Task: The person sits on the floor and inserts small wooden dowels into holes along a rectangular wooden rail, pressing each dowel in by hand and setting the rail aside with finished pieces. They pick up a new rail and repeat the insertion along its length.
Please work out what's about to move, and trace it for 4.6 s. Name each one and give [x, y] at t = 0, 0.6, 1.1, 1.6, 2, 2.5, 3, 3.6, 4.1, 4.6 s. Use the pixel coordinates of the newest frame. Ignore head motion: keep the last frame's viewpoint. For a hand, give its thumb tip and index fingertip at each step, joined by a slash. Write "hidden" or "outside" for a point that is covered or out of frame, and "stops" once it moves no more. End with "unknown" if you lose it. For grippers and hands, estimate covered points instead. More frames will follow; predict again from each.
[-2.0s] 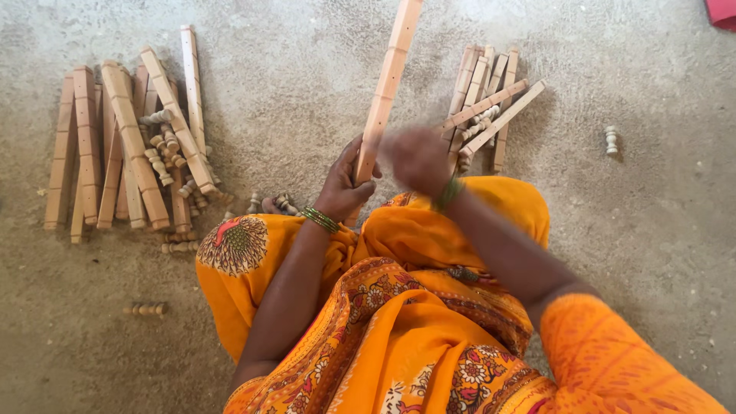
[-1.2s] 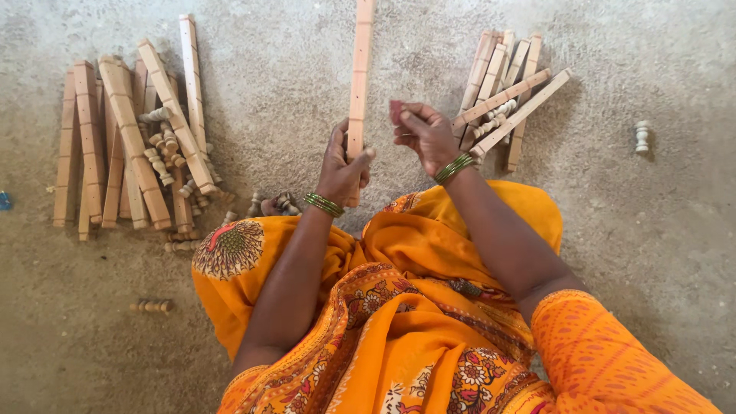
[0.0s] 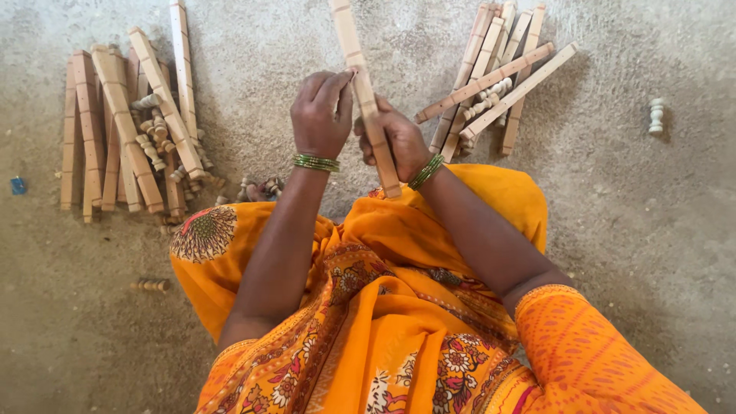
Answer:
notched wooden rail: [362, 83] [346, 105] [343, 121] [350, 127] [354, 126] [374, 113] [353, 122] [349, 122] [349, 115] [355, 113]
small red sandpaper piece: [352, 75] [318, 59] [303, 60] [344, 105] [346, 100] [350, 92] [330, 71] [320, 73] [329, 80] hidden
left hand: [348, 84]/[348, 76] [315, 62]/[320, 55] [302, 67]/[303, 63] [336, 111]/[335, 110] [372, 153]/[370, 147] [337, 98]/[348, 96] [330, 85]/[332, 78] [312, 81]/[320, 77] [323, 86]/[330, 83] [372, 149]/[378, 142]
right hand: [375, 116]/[360, 96] [371, 163]/[350, 118] [370, 177]/[347, 135] [377, 180]/[355, 134] [379, 179]/[366, 136] [386, 170]/[375, 118] [380, 180]/[359, 132] [379, 180]/[360, 128] [377, 176]/[359, 125] [376, 170]/[369, 120]

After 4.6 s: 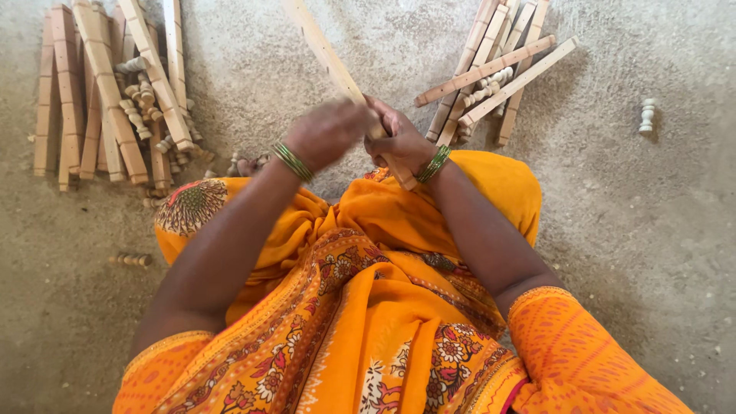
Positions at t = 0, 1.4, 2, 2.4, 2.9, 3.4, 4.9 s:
notched wooden rail: [347, 86] [335, 80] [343, 77] [378, 55] [396, 59] [409, 53] [401, 60]
small red sandpaper piece: hidden hidden hidden [340, 37] [400, 96] [409, 137] [403, 110]
left hand: [363, 124]/[369, 118] [300, 37]/[302, 35] [324, 57]/[331, 54] [316, 32]/[339, 35] [392, 102]/[400, 97] [398, 144]/[402, 140] [397, 119]/[401, 118]
right hand: [367, 146]/[361, 95] [367, 148]/[355, 90] [366, 143]/[359, 83] [396, 98]/[376, 79] [407, 76]/[380, 78] [422, 64]/[394, 52] [419, 67]/[393, 52]

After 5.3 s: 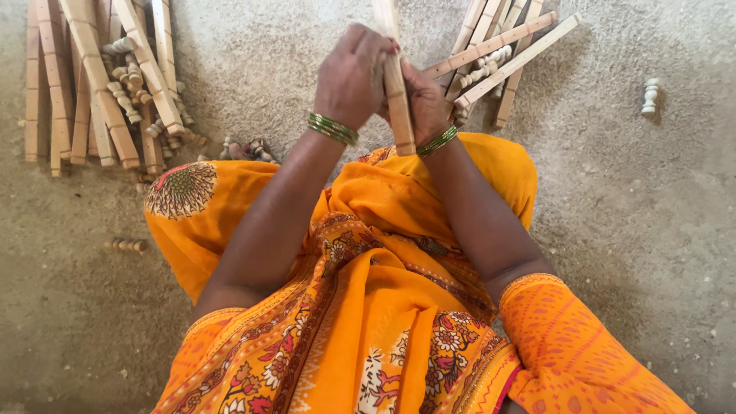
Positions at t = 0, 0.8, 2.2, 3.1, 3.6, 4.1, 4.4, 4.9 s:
notched wooden rail: [390, 48] [394, 44] [366, 55] [354, 62] [378, 48] [364, 57] [387, 46] [398, 52]
small red sandpaper piece: [393, 46] [399, 100] hidden hidden hidden hidden [416, 148] [410, 143]
left hand: [387, 55]/[387, 55] [390, 103]/[398, 103] unknown
right hand: [409, 60]/[385, 58] [411, 52]/[383, 42] [395, 77]/[357, 66] [388, 85]/[361, 81] [405, 66]/[379, 62] [396, 79]/[374, 84] [408, 62]/[386, 45] [411, 56]/[378, 43]

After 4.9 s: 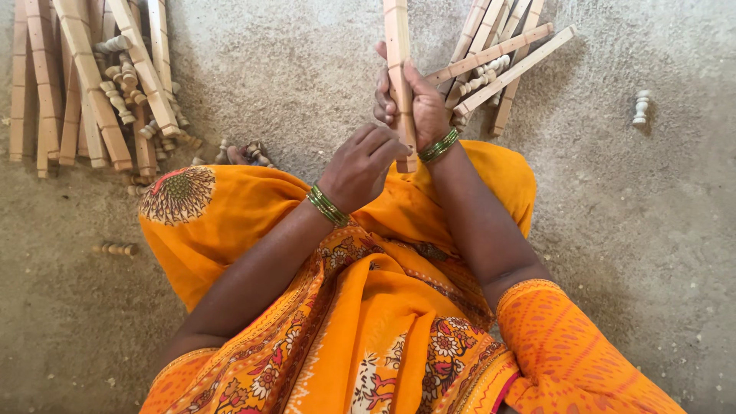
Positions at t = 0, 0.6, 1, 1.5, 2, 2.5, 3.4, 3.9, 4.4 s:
notched wooden rail: [398, 58] [386, 65] [398, 58] [404, 51] [382, 67] [395, 60] [372, 69] [378, 64] [368, 71]
small red sandpaper piece: [409, 148] [385, 78] [418, 162] [417, 138] [416, 149] [415, 159] [416, 165] [416, 167] hidden
left hand: [387, 159]/[403, 151] [384, 92]/[385, 93] [403, 173]/[414, 170] [406, 142]/[410, 140] [385, 90]/[386, 97] [404, 167]/[409, 164] [364, 66]/[369, 67] [399, 176]/[410, 171] [366, 96]/[371, 98]
right hand: [411, 63]/[378, 48] [404, 66]/[372, 60] [418, 58]/[387, 43] [423, 59]/[398, 71] [404, 70]/[384, 77] [413, 60]/[391, 68] [395, 78]/[372, 69] [398, 73]/[375, 55] [391, 84]/[372, 66]

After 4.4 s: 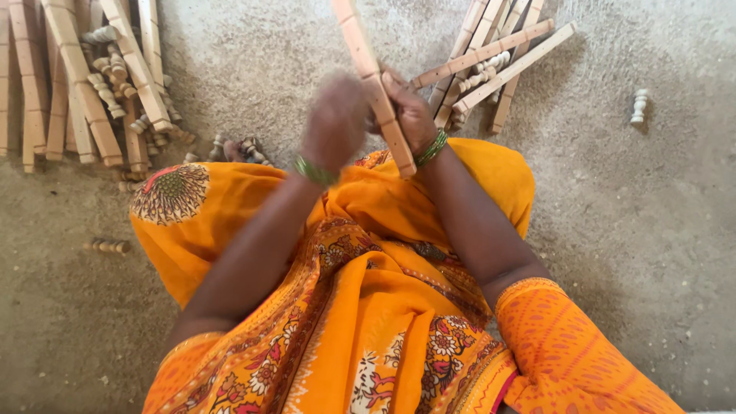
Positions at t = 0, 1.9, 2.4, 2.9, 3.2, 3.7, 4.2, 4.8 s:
notched wooden rail: [366, 66] [362, 69] [380, 61] [377, 69] [386, 63] [381, 63] [387, 63] [385, 59]
small red sandpaper piece: hidden hidden [409, 152] [396, 117] [388, 97] [375, 61] [392, 106] [413, 158]
left hand: [363, 92]/[369, 94] outside [391, 140]/[401, 144] outside/[312, 0] [360, 78]/[369, 80] [367, 72]/[371, 72] [388, 143]/[400, 138] [393, 160]/[403, 155]
right hand: [389, 79]/[370, 60] [389, 84]/[361, 65] [399, 72]/[381, 51] [396, 82]/[362, 59] [402, 66]/[369, 50] [399, 70]/[379, 76] [406, 64]/[385, 48] [402, 61]/[381, 42]

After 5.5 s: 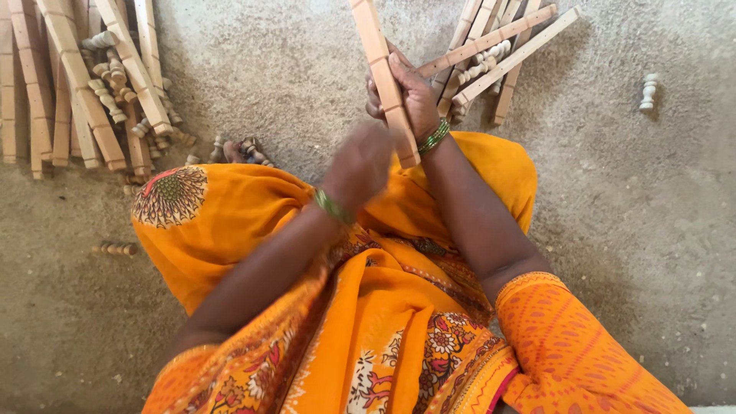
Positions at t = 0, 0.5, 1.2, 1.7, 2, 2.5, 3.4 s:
notched wooden rail: [378, 58] [362, 61] [360, 64] [371, 62] [359, 65] [358, 65] [354, 67]
small red sandpaper piece: [342, 16] [341, 13] [329, 1] hidden hidden hidden hidden
left hand: [386, 141]/[392, 141] [334, 20]/[336, 20] [327, 7]/[329, 11] [378, 106]/[378, 100] [315, 13]/[322, 12] [338, 45]/[345, 50] outside
right hand: [395, 59]/[374, 42] [384, 68]/[362, 45] [384, 75]/[361, 49] [390, 64]/[371, 41] [386, 78]/[362, 47] [382, 75]/[360, 47] [380, 82]/[354, 49]

